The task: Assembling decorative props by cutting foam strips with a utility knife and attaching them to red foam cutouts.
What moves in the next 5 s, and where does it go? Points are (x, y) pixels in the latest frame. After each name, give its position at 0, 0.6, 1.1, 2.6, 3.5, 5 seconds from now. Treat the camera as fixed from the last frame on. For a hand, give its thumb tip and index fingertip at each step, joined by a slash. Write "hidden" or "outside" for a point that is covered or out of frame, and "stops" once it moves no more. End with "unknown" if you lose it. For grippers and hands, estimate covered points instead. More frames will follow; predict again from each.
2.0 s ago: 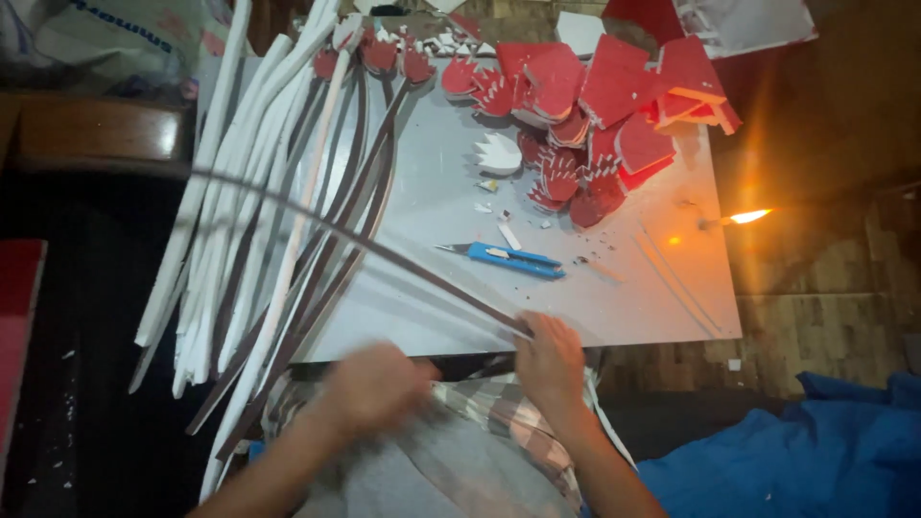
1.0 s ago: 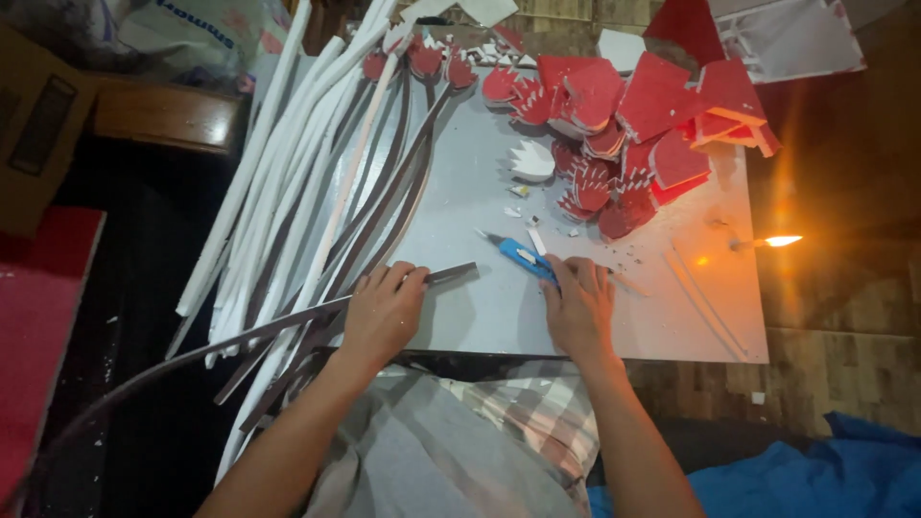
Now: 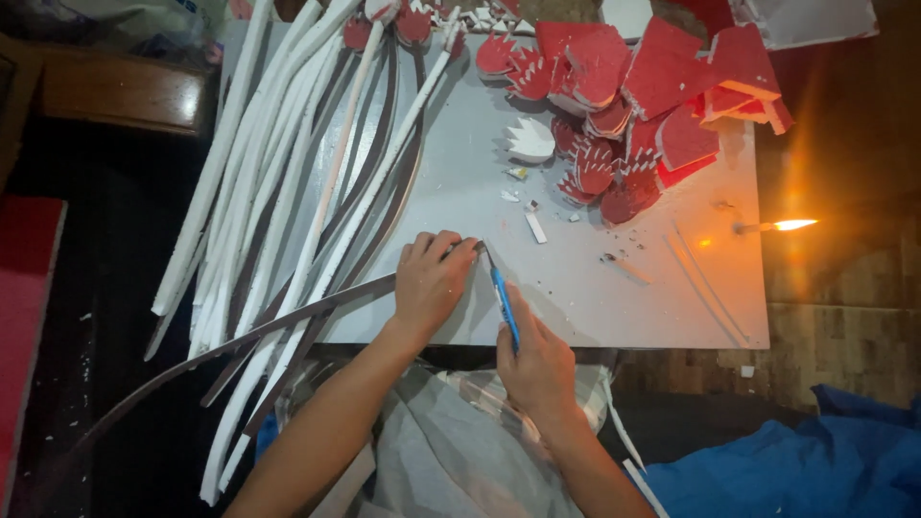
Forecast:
blue utility knife: (502, 296) (502, 294) (502, 291) (533, 261) (496, 186) (496, 186)
red foam flower cutout: (593, 168) (593, 168) (593, 168) (593, 168) (600, 167) (528, 273)
left hand: (474, 252)/(472, 242) (476, 254)/(476, 243) (473, 252)/(475, 244) (481, 252)/(471, 237) (480, 250)/(478, 237) (499, 280)/(493, 271)
right hand: (508, 330)/(508, 287) (508, 324)/(505, 282) (509, 324)/(508, 282) (528, 292)/(541, 255) (594, 195)/(615, 145) (521, 286)/(536, 256)

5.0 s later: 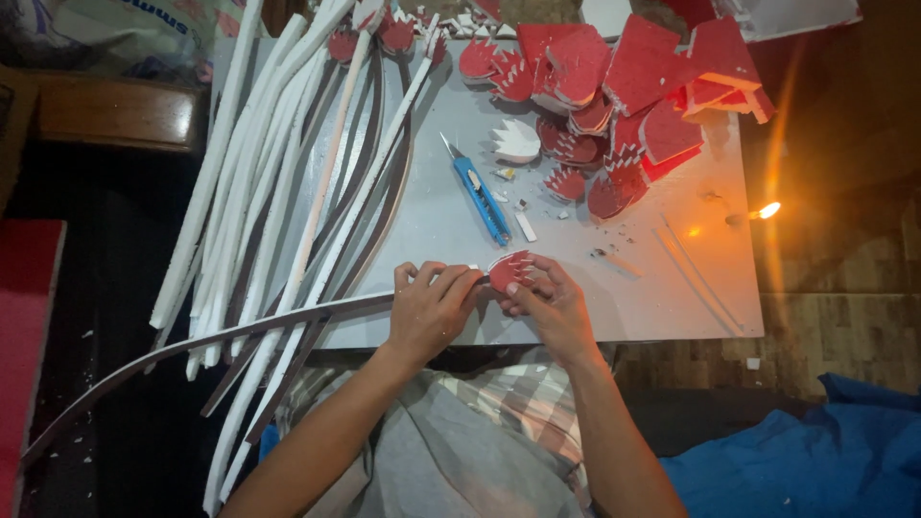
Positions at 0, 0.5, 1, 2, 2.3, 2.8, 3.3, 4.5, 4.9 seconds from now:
brown foam strip: (242, 329) (226, 316) (225, 308) (249, 306) (245, 309) (243, 308) stops
short glue stick: (620, 265) (620, 265) (622, 260) (774, 244) (771, 240) (771, 239) (771, 240) (483, 280) (482, 281)
left hand: (484, 282)/(478, 272) (473, 293)/(474, 282) (447, 255)/(447, 243) (441, 266)/(445, 247) (442, 269)/(444, 250) (443, 269)/(445, 250) (443, 269)/(446, 250) (453, 267)/(449, 256) (456, 268)/(448, 257)
right hand: (507, 286)/(522, 257) (524, 240)/(532, 224) (615, 259)/(628, 243) (780, 248)/(774, 256) (778, 246)/(772, 254) (775, 237)/(772, 252) (767, 240)/(775, 248) (492, 294)/(486, 281) (485, 293)/(482, 280)

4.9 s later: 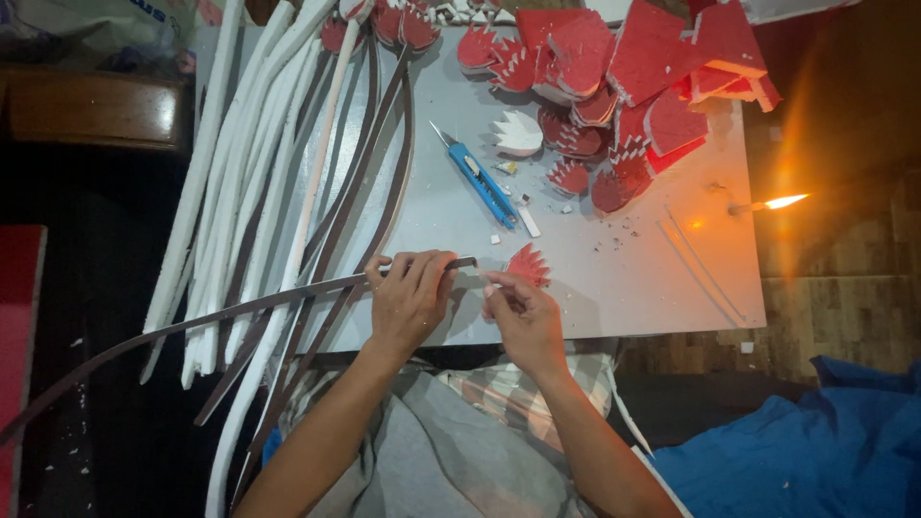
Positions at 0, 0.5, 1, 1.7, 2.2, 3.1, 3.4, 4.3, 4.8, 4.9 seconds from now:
red foam flower cutout: (527, 266) (527, 266) (527, 266) (527, 266) (516, 276) (497, 263) stops
short glue stick: (485, 279) (492, 288) (482, 282) (611, 237) stops
right hand: (487, 291)/(484, 277) (489, 295)/(489, 280) (489, 290)/(486, 287) (615, 237)/(614, 230) (504, 284)/(537, 263) (501, 265)/(513, 247) stops

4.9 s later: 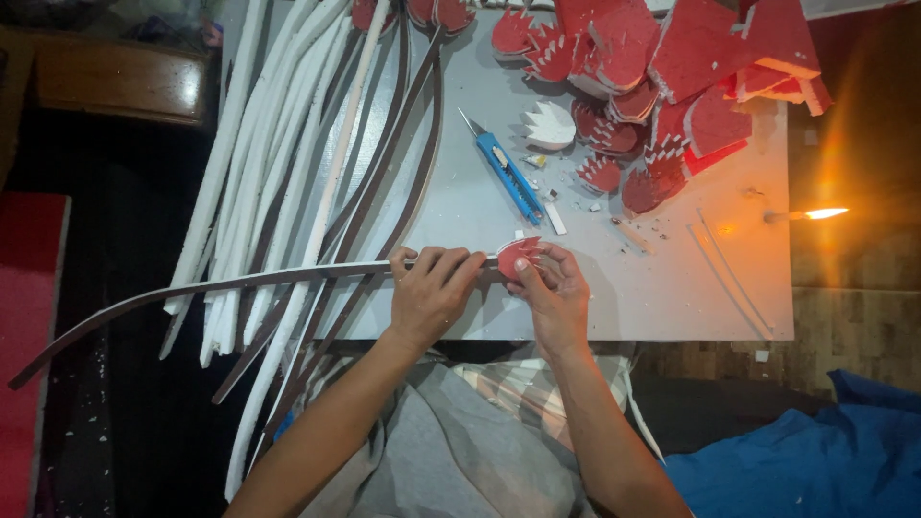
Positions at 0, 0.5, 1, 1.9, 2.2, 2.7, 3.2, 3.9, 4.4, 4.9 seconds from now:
brown foam strip: (250, 281) (254, 277) (249, 295) (357, 180) stops
red foam flower cutout: (518, 258) (525, 261) (544, 208) outside stops
brown foam strip: hidden hidden hidden hidden hidden (229, 116) (677, 212) (582, 212) (513, 214) (493, 219)
left hand: (477, 268)/(477, 265) (486, 267)/(481, 254) (377, 269)/(380, 242) (269, 133)/(256, 125) (260, 215)/(240, 208) (222, 186)/(241, 182) (450, 323)/(457, 319) (286, 254)/(293, 243) (386, 303)/(378, 271) (412, 281)/(411, 250)
right hand: (517, 263)/(536, 243) (527, 259)/(544, 240) (575, 239)/(581, 217) (516, 290)/(508, 277) (511, 292)/(504, 280) (513, 290)/(506, 278) (577, 297)/(583, 257) (636, 337)/(643, 319) (576, 338)/(582, 321) (546, 338)/(553, 316)

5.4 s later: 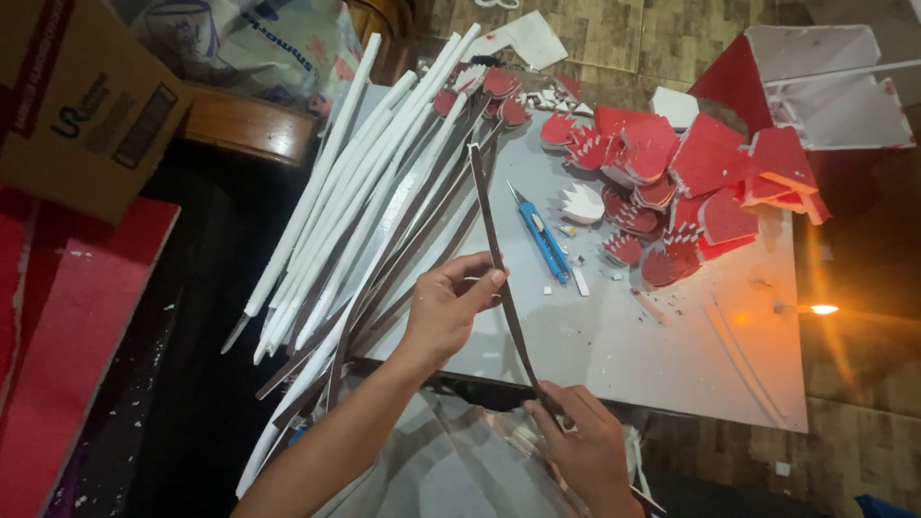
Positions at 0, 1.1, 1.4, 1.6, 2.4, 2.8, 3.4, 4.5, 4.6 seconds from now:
blue utility knife: (543, 237) (543, 237) (534, 228) (538, 227) (571, 320) (548, 313) (542, 313) (537, 307) (535, 307)
brown foam strip: (507, 295) (421, 262) (224, 403) (269, 358) (336, 289) (322, 288) (319, 288) (313, 289) (311, 289)
left hand: (499, 278)/(505, 261) (284, 115)/(336, 115) (370, 116)/(379, 112) (431, 130)/(438, 129) (509, 279)/(516, 272) (510, 284)/(519, 276) stops
right hand: (531, 412)/(538, 387) (522, 399)/(523, 356) (547, 268)/(555, 253) (544, 261)/(552, 247) (563, 357)/(573, 329) (543, 353)/(548, 317) (540, 354)/(545, 316) stops

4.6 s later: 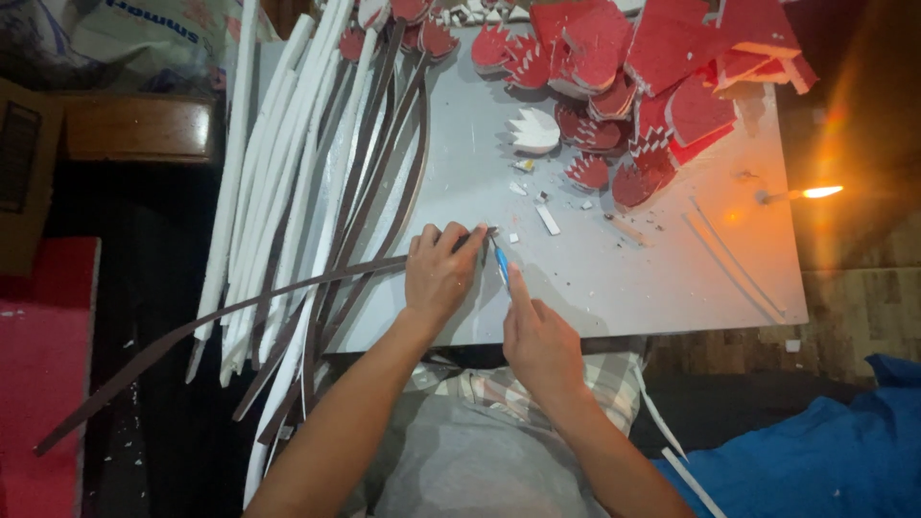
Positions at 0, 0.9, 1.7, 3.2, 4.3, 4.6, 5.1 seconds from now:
blue utility knife: (502, 268) (508, 196) (494, 169) stops
short glue stick: (626, 229) (626, 229) (634, 229) (799, 218) (795, 214) (796, 215) (600, 269)
brown foam strip: (252, 301) (268, 302) (268, 296) (251, 276) (252, 275) (252, 272) (262, 272)
right hand: (514, 308)/(513, 267) (505, 222)/(520, 192) (635, 214)/(654, 199) (785, 229)/(788, 239) (784, 223)/(787, 232) (794, 224)/(788, 229) (638, 254)/(628, 242)

